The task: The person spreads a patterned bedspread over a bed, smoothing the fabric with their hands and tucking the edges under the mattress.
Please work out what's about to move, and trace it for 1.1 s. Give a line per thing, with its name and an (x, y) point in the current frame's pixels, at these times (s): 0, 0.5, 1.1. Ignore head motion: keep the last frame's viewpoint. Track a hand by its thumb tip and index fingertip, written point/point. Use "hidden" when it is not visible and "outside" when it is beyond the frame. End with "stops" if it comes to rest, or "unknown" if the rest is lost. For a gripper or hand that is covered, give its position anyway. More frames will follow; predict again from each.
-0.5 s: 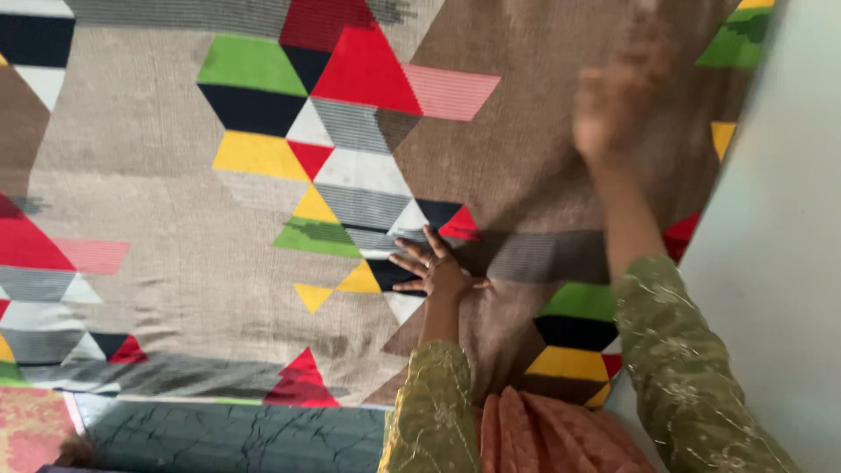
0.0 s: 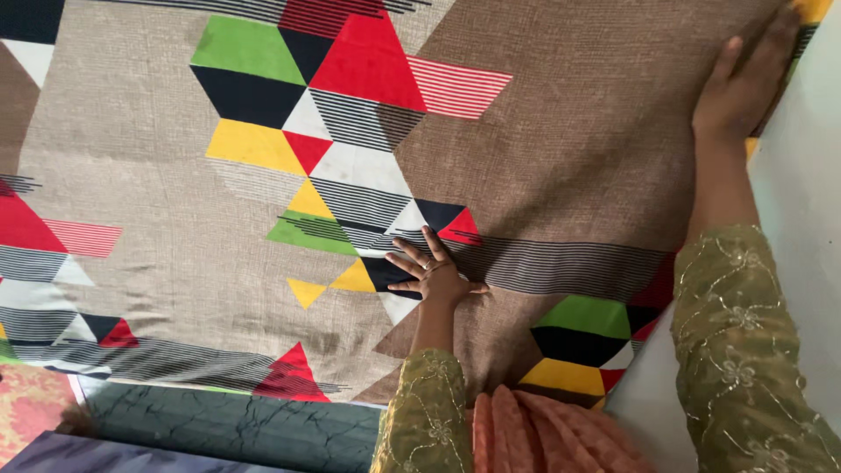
patterned bedspread: (368, 191) (371, 229) (349, 259)
left hand: (489, 288)/(419, 226) (488, 310)/(423, 248) (476, 429)/(481, 400)
right hand: (714, 49)/(767, 11) (474, 240)/(490, 210) (482, 353)/(499, 331)

